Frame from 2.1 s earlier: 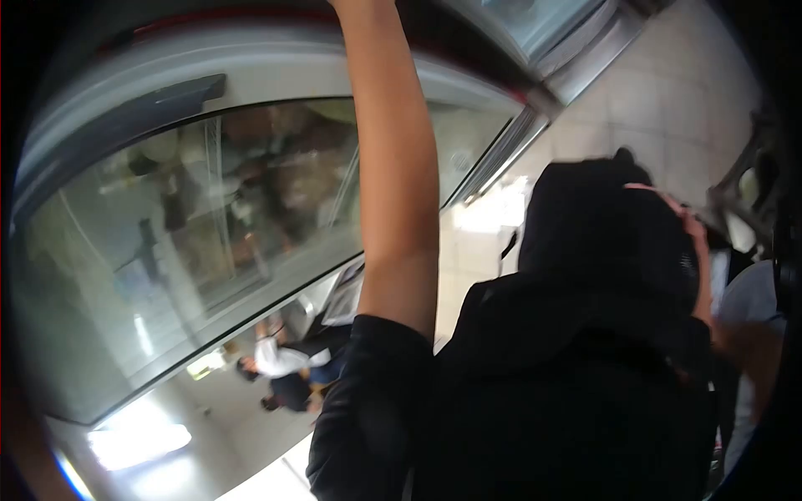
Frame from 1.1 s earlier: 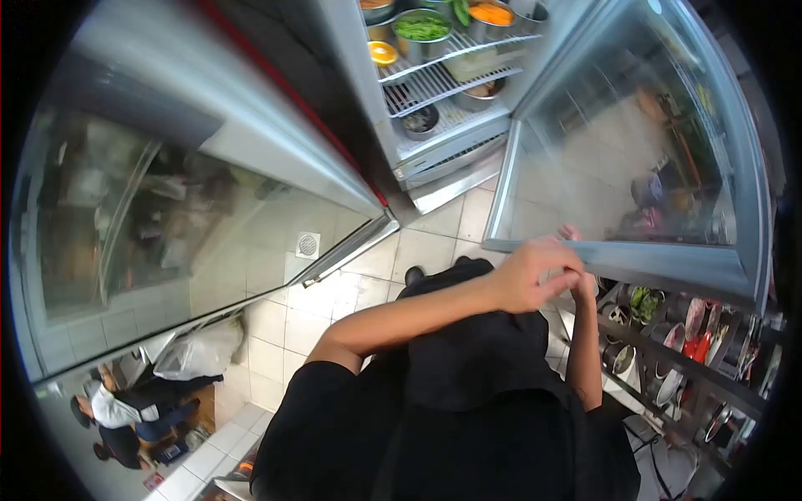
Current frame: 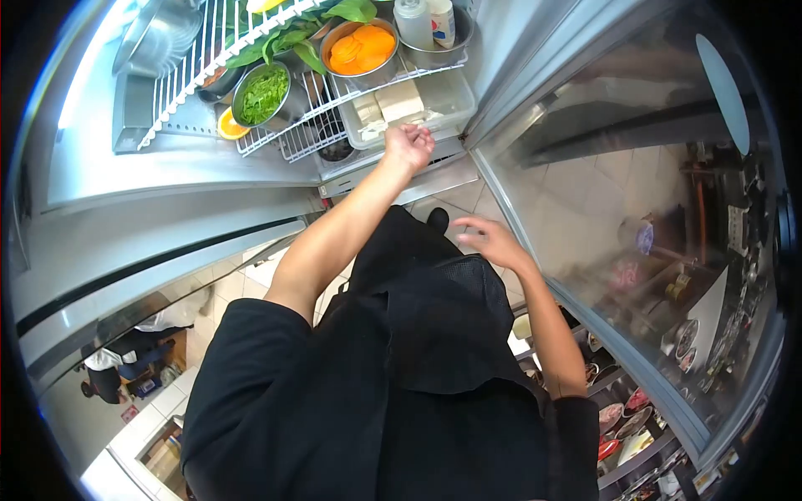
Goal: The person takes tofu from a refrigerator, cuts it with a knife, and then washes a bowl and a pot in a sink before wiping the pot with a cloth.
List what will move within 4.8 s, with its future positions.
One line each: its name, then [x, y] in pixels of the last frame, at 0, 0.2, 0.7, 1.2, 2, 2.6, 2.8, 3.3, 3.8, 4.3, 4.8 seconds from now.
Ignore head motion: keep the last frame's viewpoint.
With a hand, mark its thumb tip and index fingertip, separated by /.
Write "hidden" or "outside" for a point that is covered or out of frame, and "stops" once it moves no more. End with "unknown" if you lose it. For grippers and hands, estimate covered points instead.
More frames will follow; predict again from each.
glass refrigerator door: [639, 225] [639, 225] [639, 225] [639, 225] [639, 225] [639, 225] [639, 225] [639, 225] [682, 294] [556, 342] [507, 354]
white tofu block: [399, 100] [399, 100] [399, 100] [412, 123] [415, 117] [349, 113] [285, 187] [317, 211] [494, 335] outside outside
left hand: [411, 122]/[415, 124] [416, 137]/[423, 136] [377, 136]/[378, 121] [407, 115]/[436, 112] [393, 119]/[411, 120] [347, 136]/[335, 108] [264, 198]/[286, 171] [306, 213]/[333, 187] [478, 317]/[503, 307] outside/[464, 500] outside
right hand: [467, 243]/[464, 231] [450, 258]/[454, 257] [500, 287]/[501, 296] [523, 279]/[522, 267] [624, 310]/[621, 305] [432, 157]/[428, 145] [416, 135]/[417, 124] [531, 237]/[531, 231] [706, 371]/[704, 341] [499, 402]/[492, 388] [426, 428]/[426, 418]

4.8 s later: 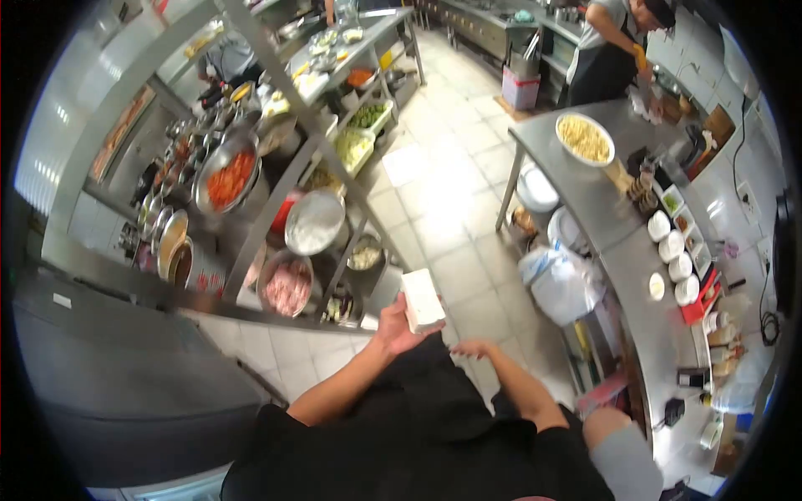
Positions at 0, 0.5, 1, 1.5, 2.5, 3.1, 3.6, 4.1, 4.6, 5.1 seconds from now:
white tofu block: [422, 299] [447, 83] [368, 57] [304, 85] [306, 62] [304, 61] [296, 87] [300, 100] [299, 97] [280, 93]
long knife with orange handle: hidden hidden [288, 81] [288, 81] [314, 39] [314, 44] [314, 74] [322, 71] [314, 60] [319, 52]
left hand: [397, 293]/[428, 288] [432, 80]/[448, 78] [360, 57]/[369, 56] [299, 85]/[301, 87] [305, 61]/[299, 67] [300, 61]/[295, 67] [292, 91]/[289, 94] [298, 103]/[296, 104] [296, 98]/[297, 102] [272, 97]/[268, 98]
right hand: [447, 349]/[443, 353] [504, 87]/[507, 71] outside outside [326, 33]/[326, 33] [333, 33]/[331, 32] [327, 64]/[325, 63] [324, 67]/[322, 70] [314, 55]/[317, 61] [330, 42]/[326, 48]

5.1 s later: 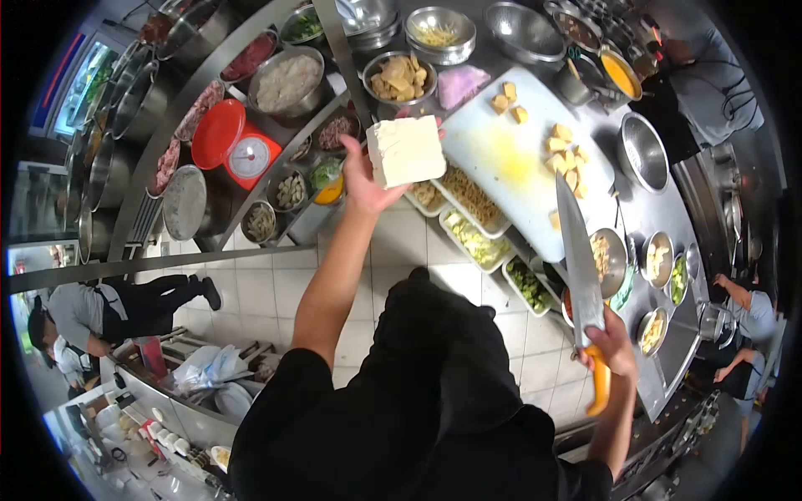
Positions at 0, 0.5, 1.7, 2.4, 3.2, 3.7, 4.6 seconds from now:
white tofu block: [406, 150] [466, 218] [480, 233] [514, 203] [500, 89] [498, 79] [603, 146]
long knife with orange handle: [583, 288] [504, 202] [496, 247] [511, 213] [530, 104] [516, 101] [610, 174]
left hand: [347, 134]/[415, 115] [424, 187]/[482, 180] [453, 218]/[499, 196] [483, 182]/[522, 165] [484, 79]/[500, 73] [494, 76]/[503, 63] [594, 129]/[611, 136]
right hand: [589, 329]/[588, 307] [510, 268]/[521, 264] [516, 285]/[512, 259] [558, 255]/[544, 219] [521, 145]/[535, 131] [497, 133]/[510, 127] [613, 202]/[617, 195]

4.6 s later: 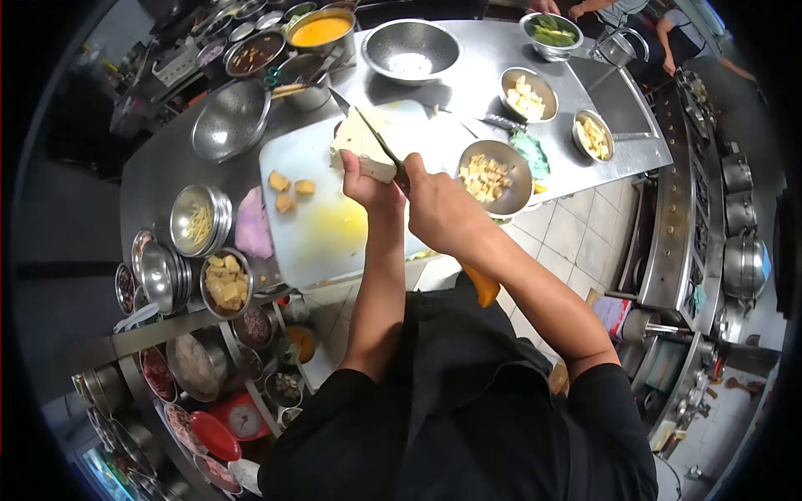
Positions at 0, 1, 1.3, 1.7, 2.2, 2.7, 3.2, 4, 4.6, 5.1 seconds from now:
glass refrigerator door: hidden hidden hidden hidden hidden hidden outside outside [143, 500] outside
white tofu block: [363, 144] [528, 92] [530, 92] [474, 172] [398, 454] [390, 500] outside outside outside outside
long knife with orange handle: [395, 163] [562, 89] [590, 96] [527, 103] [349, 124] hidden hidden hidden hidden hidden
left hand: [339, 151]/[359, 123] [530, 85]/[519, 77] [536, 89]/[528, 73] [488, 161]/[453, 140] [398, 454]/[375, 447] outside/[374, 498] outside outside outside outside
right hand: [422, 196]/[419, 180] [575, 122]/[572, 109] [599, 124]/[599, 108] [554, 128]/[542, 104] [395, 120]/[374, 115] [303, 325]/[294, 326] [346, 493]/[344, 490] [233, 480]/[233, 476] outside outside

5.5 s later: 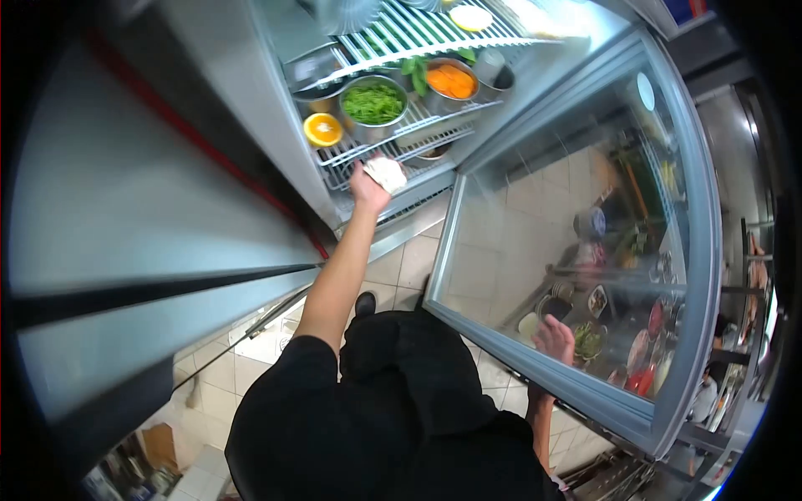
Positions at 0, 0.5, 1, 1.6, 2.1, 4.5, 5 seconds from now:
glass refrigerator door: [576, 238] [610, 223] [577, 218] [522, 203] hidden hidden hidden
left hand: [356, 159]/[377, 151] [384, 105]/[384, 97] [424, 196]/[427, 197] [468, 320]/[466, 315] [541, 453]/[539, 452] unknown
right hand: [569, 346]/[561, 327] [628, 335]/[623, 320] [604, 330]/[595, 319] [531, 420]/[535, 413] [538, 479]/[536, 476] unknown

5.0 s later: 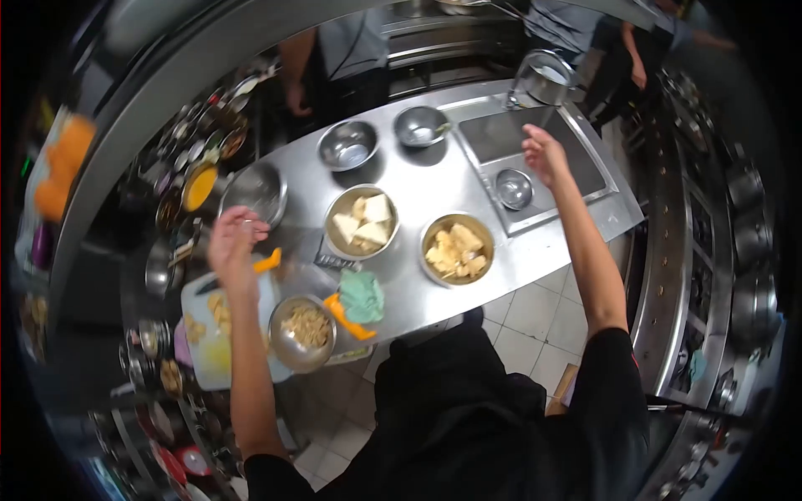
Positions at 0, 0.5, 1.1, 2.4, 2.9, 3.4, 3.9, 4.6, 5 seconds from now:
small steel bowl: [421, 127] [425, 128] [538, 172] [556, 145] [535, 191] [533, 183] [532, 169] [543, 180] [545, 176]
small steel bowl: [347, 145] [347, 145] [348, 145] [521, 170] [510, 186] [510, 181] [519, 181] [560, 148] [516, 176]
left hand: [250, 230]/[239, 212] [426, 145]/[416, 143] [393, 133]/[390, 148] [523, 162]/[522, 154] [499, 188]/[497, 187] [507, 191]/[504, 185] [511, 181]/[510, 178] [558, 145]/[558, 139] [515, 171]/[514, 165]
right hand: [533, 129]/[527, 129] [526, 110]/[520, 113] [552, 159]/[545, 153] [563, 142]/[561, 137] [527, 181]/[531, 186] [547, 172]/[543, 173] [544, 163]/[537, 155] [537, 185]/[533, 188] [546, 163]/[536, 146]

